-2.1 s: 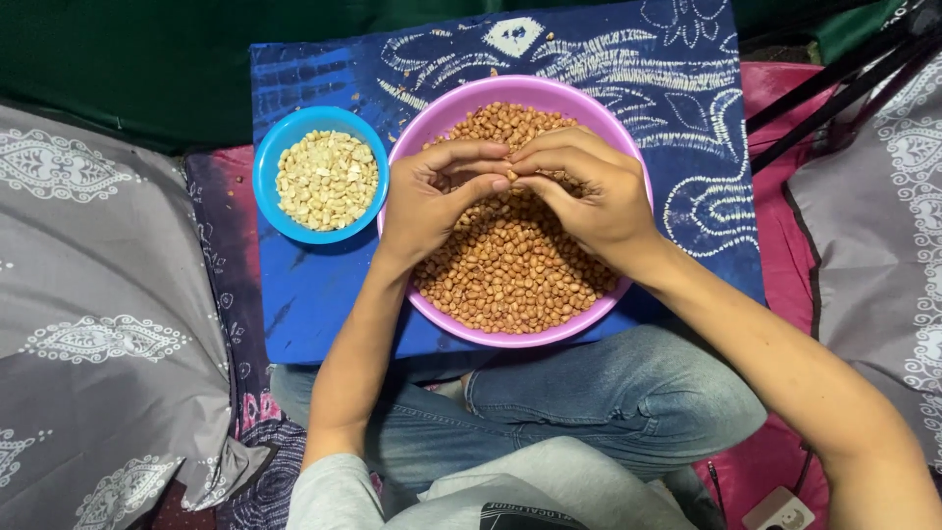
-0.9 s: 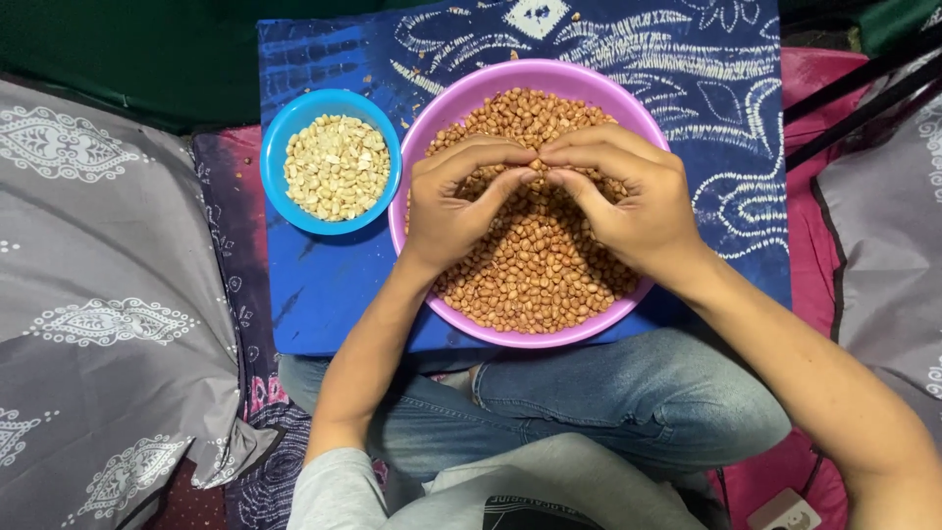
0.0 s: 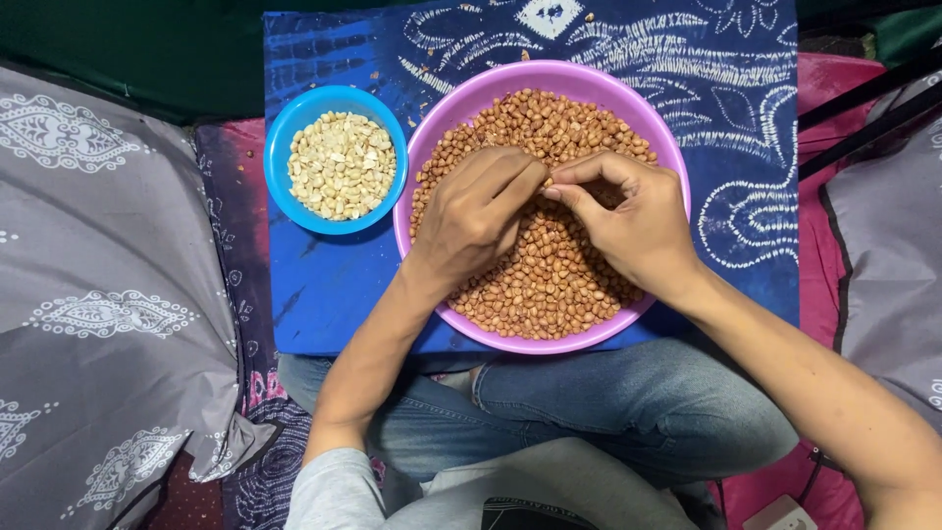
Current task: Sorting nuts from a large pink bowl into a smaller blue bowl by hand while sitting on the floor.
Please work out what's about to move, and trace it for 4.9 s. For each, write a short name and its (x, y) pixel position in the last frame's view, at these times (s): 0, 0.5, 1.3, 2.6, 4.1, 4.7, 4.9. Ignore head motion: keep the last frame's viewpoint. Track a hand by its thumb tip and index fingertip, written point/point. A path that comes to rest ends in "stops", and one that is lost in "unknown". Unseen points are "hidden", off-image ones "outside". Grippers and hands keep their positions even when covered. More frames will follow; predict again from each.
peanut: (548, 181) (549, 177) (551, 181) (549, 181) (548, 192) (545, 207) (545, 210)
left hand: (534, 185)/(548, 166) (539, 179)/(550, 171) (535, 179)/(556, 187) (538, 176)/(553, 189) (547, 196)/(540, 163) (545, 209)/(538, 183) (545, 210)/(539, 191)
right hand: (552, 188)/(553, 187) (552, 188)/(555, 173) (556, 178)/(556, 186) (557, 181)/(556, 183) (561, 189)/(553, 186) (558, 202)/(539, 202) (558, 214)/(537, 212)

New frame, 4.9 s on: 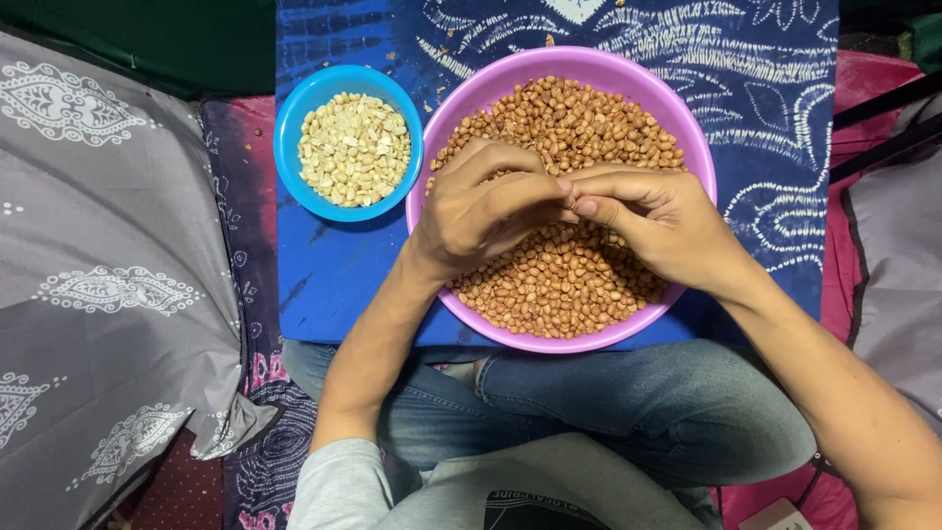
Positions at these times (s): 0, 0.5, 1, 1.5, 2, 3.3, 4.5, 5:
peanut: (568, 203) (568, 199) (572, 192) (576, 178) (578, 181) hidden hidden (576, 174)
left hand: (568, 204)/(565, 184) (561, 205)/(556, 191) (559, 196)/(559, 195) (566, 185)/(574, 174) (570, 183)/(584, 173) (570, 197)/(573, 187) (568, 186)/(576, 182) (573, 186)/(579, 178)
right hand: (581, 207)/(558, 204) (582, 206)/(559, 198) (583, 199)/(570, 186) (592, 186)/(592, 170) (594, 176)/(592, 176) (589, 179)/(574, 188) (583, 183)/(577, 177) (586, 173)/(589, 182)

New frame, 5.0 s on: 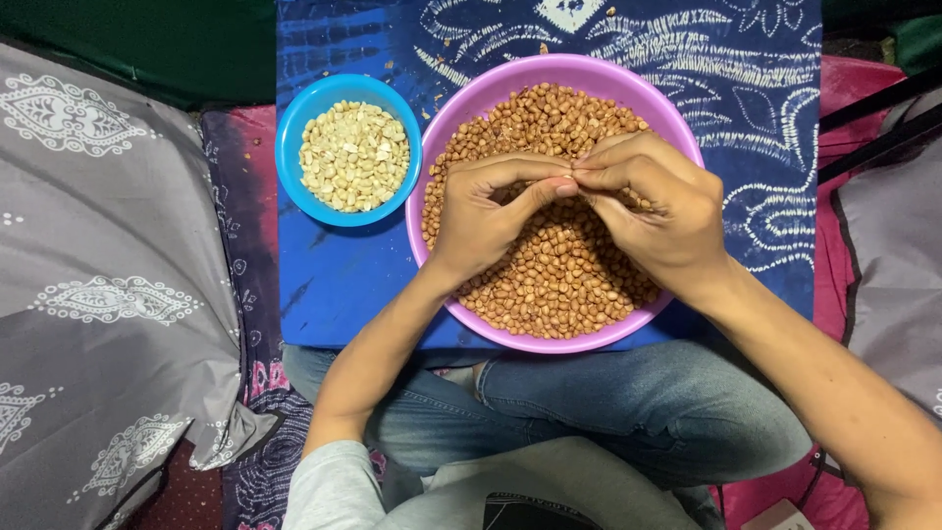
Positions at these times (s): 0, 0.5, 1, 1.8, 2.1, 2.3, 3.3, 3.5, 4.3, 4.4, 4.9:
peanut: (571, 175) (577, 185) (573, 188) (564, 183) (564, 193) (565, 202) (566, 202) (565, 201) (560, 192) (561, 188) (561, 181)
left hand: (568, 187)/(574, 180) (569, 198)/(572, 183) (567, 198)/(562, 179) (556, 185)/(559, 172) (555, 193)/(559, 185) (558, 203)/(563, 195) (557, 202)/(559, 204) (558, 207)/(556, 202) (557, 195)/(551, 185) (557, 195)/(554, 184) (551, 187)/(551, 169)
right hand: (581, 175)/(584, 183) (578, 181)/(588, 176) (578, 181)/(585, 173) (578, 197)/(575, 175) (576, 195)/(573, 183) (580, 199)/(577, 195) (588, 194)/(580, 181) (582, 195)/(581, 176) (569, 190)/(581, 169) (572, 187)/(583, 172) (581, 180)/(580, 170)

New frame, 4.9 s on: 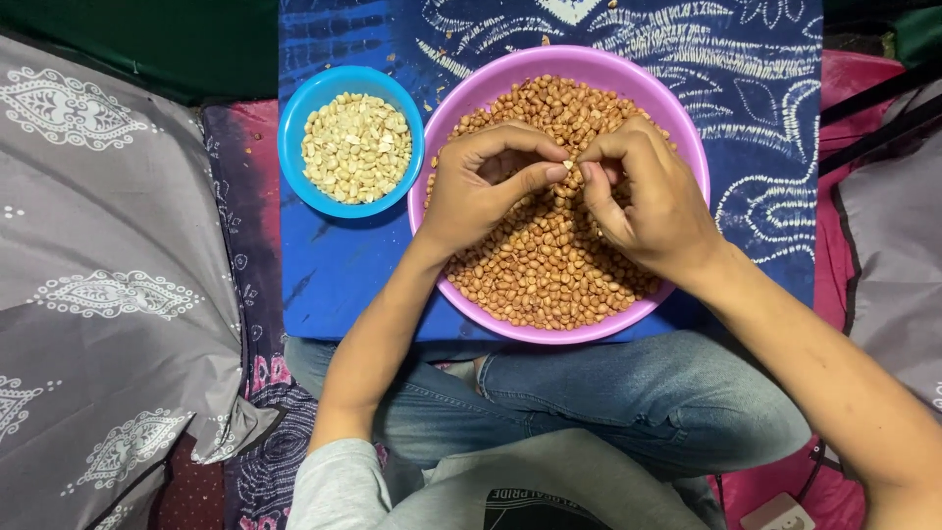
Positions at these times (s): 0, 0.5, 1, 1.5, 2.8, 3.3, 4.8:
peanut: (568, 165) (568, 167) (567, 170) (566, 171) (573, 179) stops
left hand: (559, 170)/(559, 153) (552, 169)/(563, 159) (559, 179)/(566, 151) (567, 176)/(570, 151) (562, 181)/(565, 171) (566, 190)/(565, 175) (556, 185)/(562, 171)
right hand: (588, 165)/(587, 155) (616, 159)/(584, 142) (583, 189)/(579, 154) (574, 180)/(572, 159) (579, 181)/(591, 130) (584, 184)/(588, 137) (575, 182)/(587, 144)

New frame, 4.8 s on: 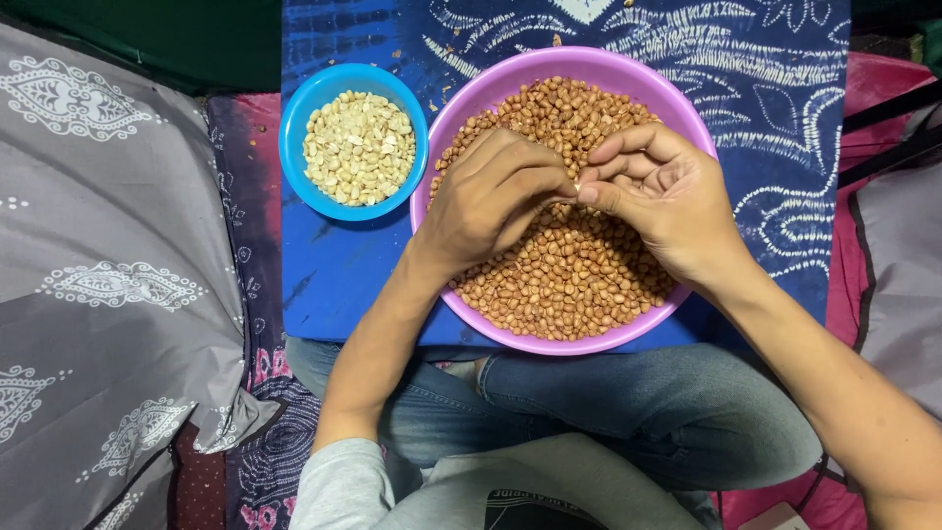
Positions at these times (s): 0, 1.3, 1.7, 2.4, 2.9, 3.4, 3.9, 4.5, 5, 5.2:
right hand: (582, 190)/(596, 151) (593, 183)/(586, 180) (594, 184)/(591, 172) (598, 197)/(592, 188) (590, 190)/(592, 178) (592, 173)/(614, 141) (591, 177)/(605, 154) (584, 187)/(610, 140) (603, 194)/(606, 163) (599, 203)/(607, 153)

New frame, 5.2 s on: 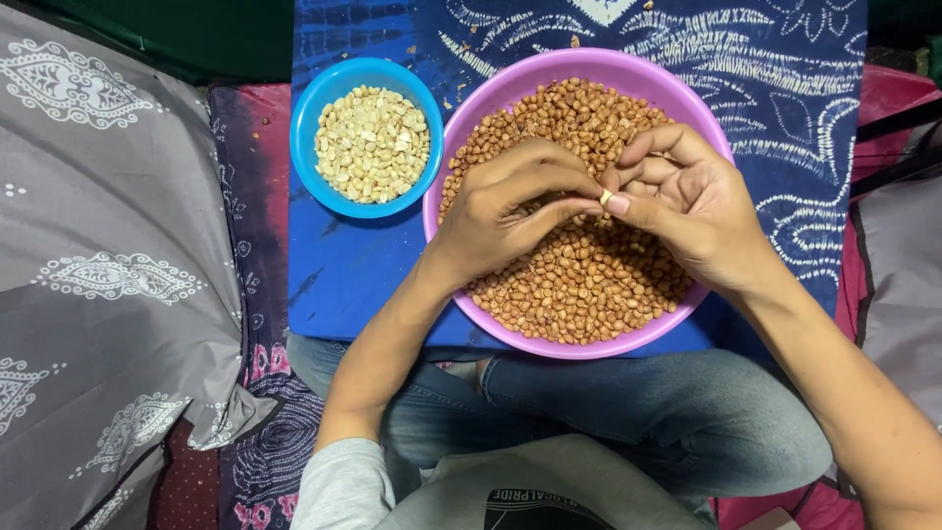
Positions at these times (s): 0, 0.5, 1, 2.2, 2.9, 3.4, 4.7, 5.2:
peanut: (605, 197) (604, 219) (606, 224) (605, 214) (605, 205) (603, 201) (591, 187) (597, 191)
left hand: (590, 206)/(596, 194) (594, 228)/(593, 221) (594, 234)/(597, 228) (598, 225)/(599, 212) (592, 212)/(599, 203) (587, 201)/(600, 196) (575, 186)/(588, 186) (580, 193)/(590, 194)
right hand: (617, 202)/(627, 152) (614, 220)/(598, 173) (620, 226)/(599, 181) (618, 216)/(597, 169) (619, 206)/(606, 165) (618, 198)/(626, 150) (594, 188)/(623, 146) (597, 196)/(610, 146)

